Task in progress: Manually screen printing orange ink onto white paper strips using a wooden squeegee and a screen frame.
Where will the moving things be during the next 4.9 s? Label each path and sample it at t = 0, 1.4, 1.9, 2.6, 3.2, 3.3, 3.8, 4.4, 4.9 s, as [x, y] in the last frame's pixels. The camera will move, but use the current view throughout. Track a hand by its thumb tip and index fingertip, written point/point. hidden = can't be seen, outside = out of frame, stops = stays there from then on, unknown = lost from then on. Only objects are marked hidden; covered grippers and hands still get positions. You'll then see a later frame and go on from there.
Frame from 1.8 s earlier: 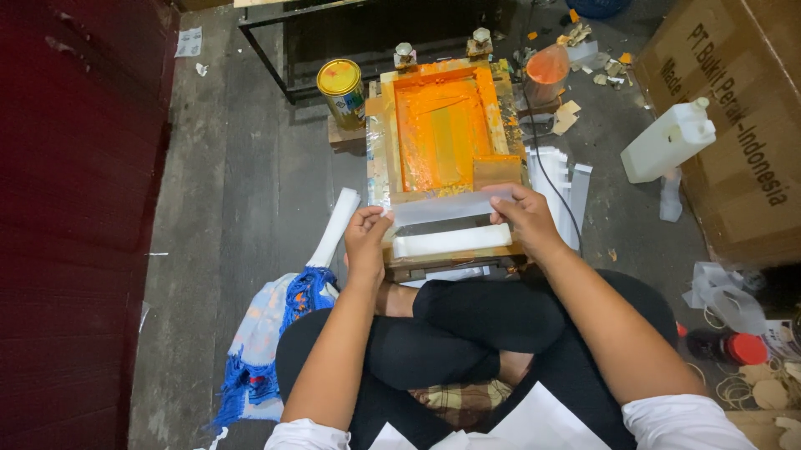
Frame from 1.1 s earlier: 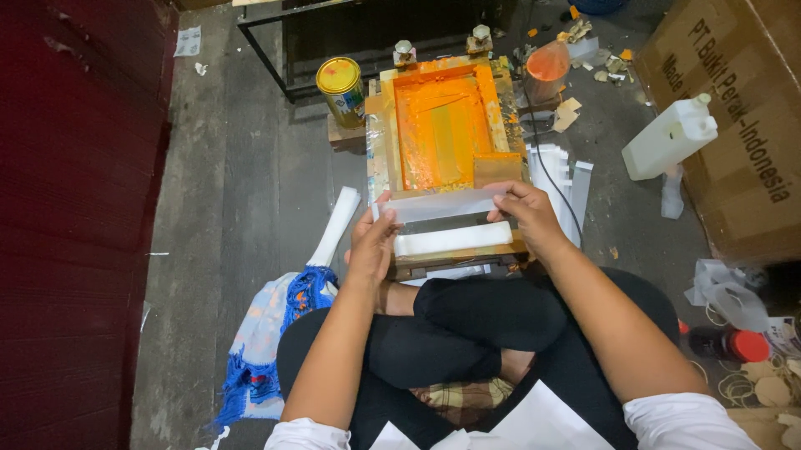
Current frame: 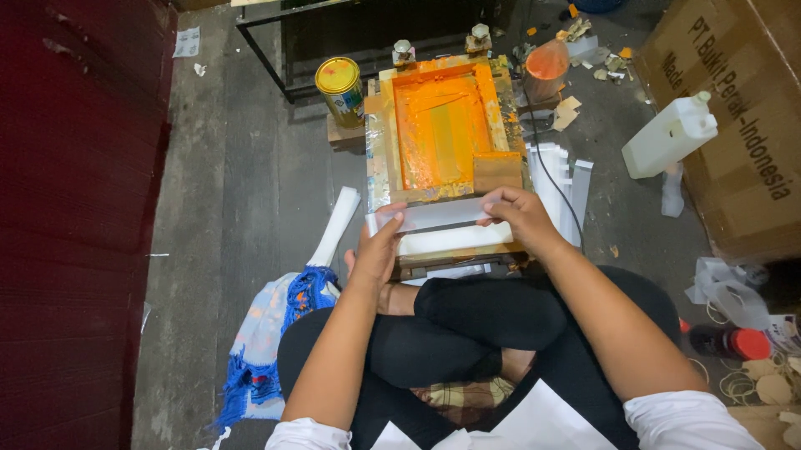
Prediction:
translucent white paper strip: [429, 214] [434, 215] [431, 231] [442, 179] [441, 172] [440, 171] [442, 197] stops
wooden squeegee: [498, 171] [490, 170] [495, 129] [497, 105] [496, 107] [497, 108] [496, 128] [497, 169] [481, 170]
wooden screen frame with orange ink: [444, 129] [443, 128] [438, 107] [437, 95] [435, 98] [436, 98] [438, 105] [447, 127] [437, 126]
left hand: [407, 215]/[406, 202] [423, 248]/[425, 230] [416, 257]/[423, 239] [446, 230]/[438, 217] [457, 231]/[442, 205] [457, 232]/[443, 205] [449, 225]/[443, 202] [397, 222]/[393, 203] [405, 218]/[396, 195]
right hand: [486, 207]/[479, 204] [474, 200]/[470, 151] [474, 159]/[479, 128] [471, 137]/[481, 102] [471, 142]/[480, 107] [470, 144]/[480, 109] [473, 164]/[488, 116] [482, 196]/[478, 152] [483, 182]/[471, 162]

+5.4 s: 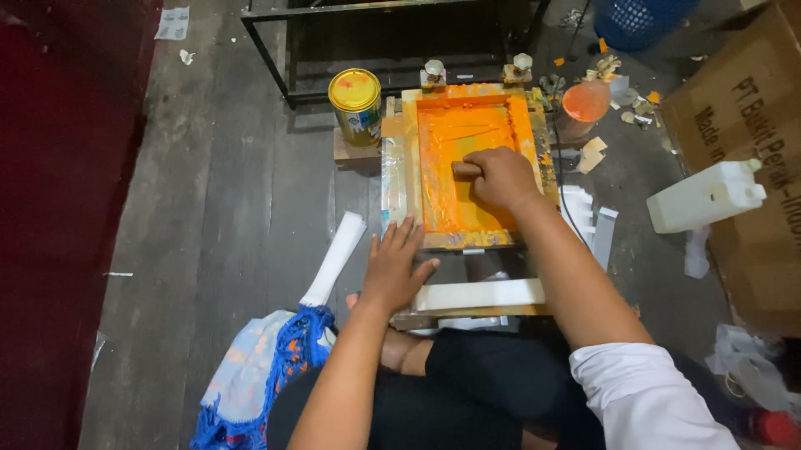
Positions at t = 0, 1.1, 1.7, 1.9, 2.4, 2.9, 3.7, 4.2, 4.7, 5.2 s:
wooden squeegee: [476, 169] [485, 229] [478, 192] [475, 167] [482, 209] [483, 227] [479, 169] [484, 221] [484, 223] [479, 165]
left hand: [439, 263]/[422, 227] [437, 283]/[425, 246] [441, 267]/[426, 233] [440, 260]/[426, 225] [446, 273]/[431, 233] [443, 291]/[430, 244] [439, 256]/[419, 217] [468, 290]/[457, 242] [462, 282]/[447, 239] [440, 253]/[424, 217]
right hand: [487, 179]/[469, 163] [483, 254]/[472, 210] [481, 200]/[468, 190] [478, 180]/[461, 162] [476, 228]/[467, 206] [488, 248]/[467, 209] [481, 187]/[466, 154] [485, 243]/[468, 206] [495, 240]/[471, 209] [484, 180]/[465, 152]

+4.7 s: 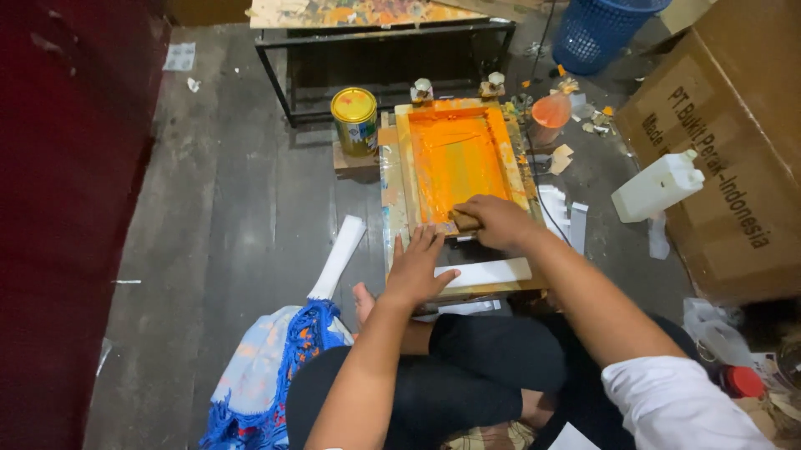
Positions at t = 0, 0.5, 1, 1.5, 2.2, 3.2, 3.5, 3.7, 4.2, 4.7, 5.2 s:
wooden squeegee: [472, 219] [463, 171] [470, 213] [473, 221] [465, 173] [468, 224] [467, 225] [469, 191] [464, 209] [471, 224] [465, 180]
left hand: [457, 272]/[440, 235] [435, 247]/[417, 217] [446, 262]/[431, 228] [446, 270]/[431, 236] [435, 248]/[417, 216] [440, 266]/[422, 240] [441, 256]/[423, 232] [440, 249]/[421, 227] [443, 253]/[425, 229] [444, 262]/[427, 237] [438, 249]/[424, 227]
right hand: [483, 233]/[459, 208] [468, 183]/[449, 160] [473, 223]/[457, 210] [472, 244]/[458, 204] [467, 190]/[452, 163] [467, 250]/[453, 207] [469, 237]/[452, 218] [475, 200]/[457, 187] [466, 224]/[451, 198] [476, 247]/[458, 210] [476, 189]/[459, 175]

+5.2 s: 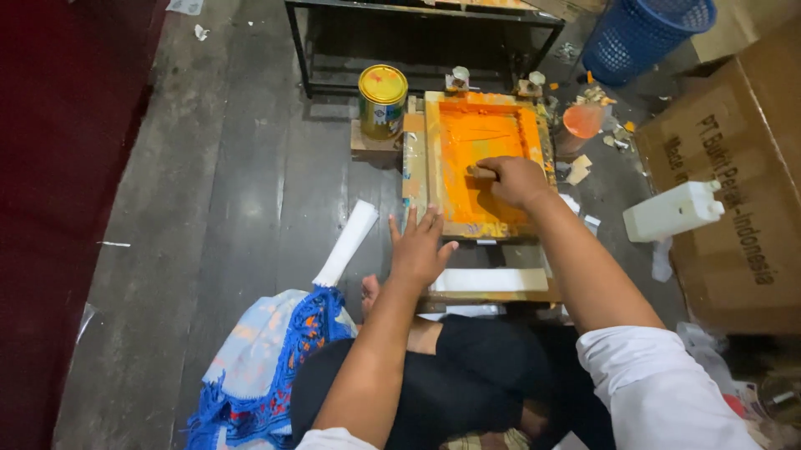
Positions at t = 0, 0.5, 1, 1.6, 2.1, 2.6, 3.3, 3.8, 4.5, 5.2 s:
wooden squeegee: [488, 172] [489, 198] [496, 215] [488, 177] [490, 211] [497, 207] [489, 182] [490, 216] [488, 175] [517, 218]
left hand: [455, 241]/[441, 215] [467, 251]/[450, 218] [471, 262]/[454, 229] [463, 243]/[445, 216] [465, 260]/[451, 224] [465, 264]/[451, 230] [462, 248]/[444, 217] [465, 268]/[452, 232] [453, 251]/[438, 219] [463, 268]/[451, 233]
right hand: [499, 183]/[481, 166] [494, 215]/[479, 186] [507, 229]/[484, 204] [483, 197]/[474, 165] [493, 226]/[477, 206] [502, 212]/[481, 200] [484, 202]/[473, 169] [491, 237]/[476, 203] [490, 191]/[479, 167] [527, 230]/[502, 204]

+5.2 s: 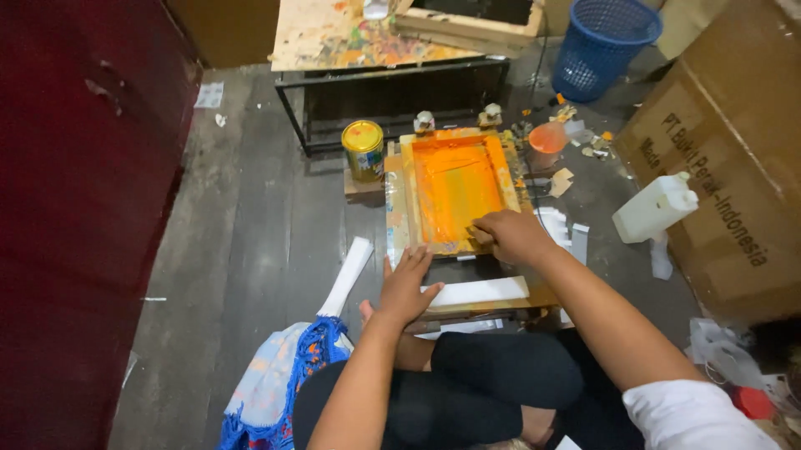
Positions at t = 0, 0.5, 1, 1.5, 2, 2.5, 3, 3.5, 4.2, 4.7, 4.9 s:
translucent white paper strip: [466, 257] [466, 257] [466, 257] [466, 257] [466, 257] [470, 244] [474, 246] [470, 287] [484, 249] [508, 256] [494, 253]
wooden squeegee: [489, 234] [544, 230] [546, 233] [537, 234] [549, 217] [546, 204] [546, 204] [543, 216] [538, 221] stops
wooden screen frame with orange ink: [459, 189] [459, 189] [469, 191] [468, 191] [472, 184] [471, 179] [474, 180] [475, 184] [477, 190] stops
left hand: [443, 286]/[430, 255] [442, 283]/[427, 256] [433, 278]/[423, 256] [434, 280]/[429, 262] [460, 298]/[455, 277] [482, 277]/[479, 261] [458, 279]/[464, 265] [417, 281]/[430, 276] [439, 271]/[437, 255] [458, 285]/[456, 274] [449, 276]/[446, 266]
right hand: [499, 243]/[475, 223] [532, 242]/[514, 214] [509, 254]/[501, 220] [507, 256]/[501, 220] [506, 240]/[509, 216] [507, 229]/[529, 195] [507, 229]/[528, 196] [510, 242]/[518, 206] [477, 271]/[477, 241] [474, 268]/[459, 262] [485, 253]/[478, 255]

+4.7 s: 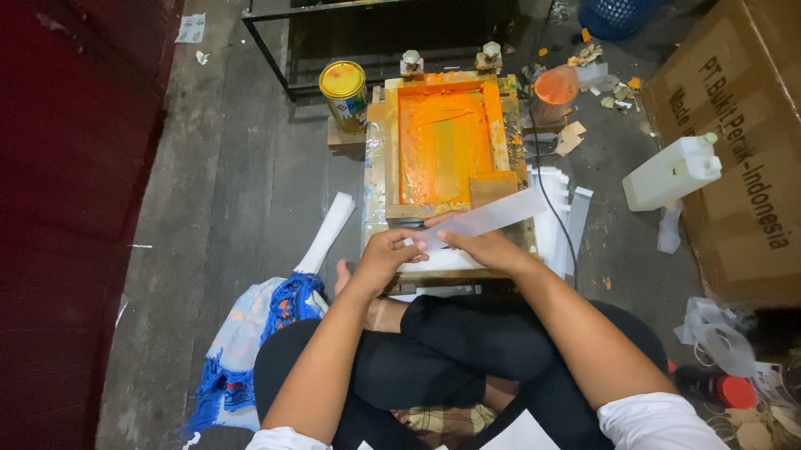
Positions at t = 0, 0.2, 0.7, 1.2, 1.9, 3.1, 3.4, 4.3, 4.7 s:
translucent white paper strip: [478, 220] [464, 215] [441, 214] [428, 211] [424, 206] [385, 238] [389, 237] [423, 221] [443, 211]
left hand: [424, 248]/[424, 236] [415, 239]/[414, 227] [398, 233]/[400, 219] [381, 226]/[383, 213] [374, 213]/[376, 204] [427, 242]/[433, 226] [424, 239]/[427, 222] [411, 228]/[413, 211] [410, 225]/[409, 208]
right hand: [436, 233]/[425, 225] [451, 216]/[446, 218] [472, 196]/[465, 188] [481, 191]/[470, 182] [479, 194]/[472, 185] [446, 245]/[442, 240] [451, 237]/[449, 233] [473, 201]/[473, 197] [498, 185]/[497, 182]

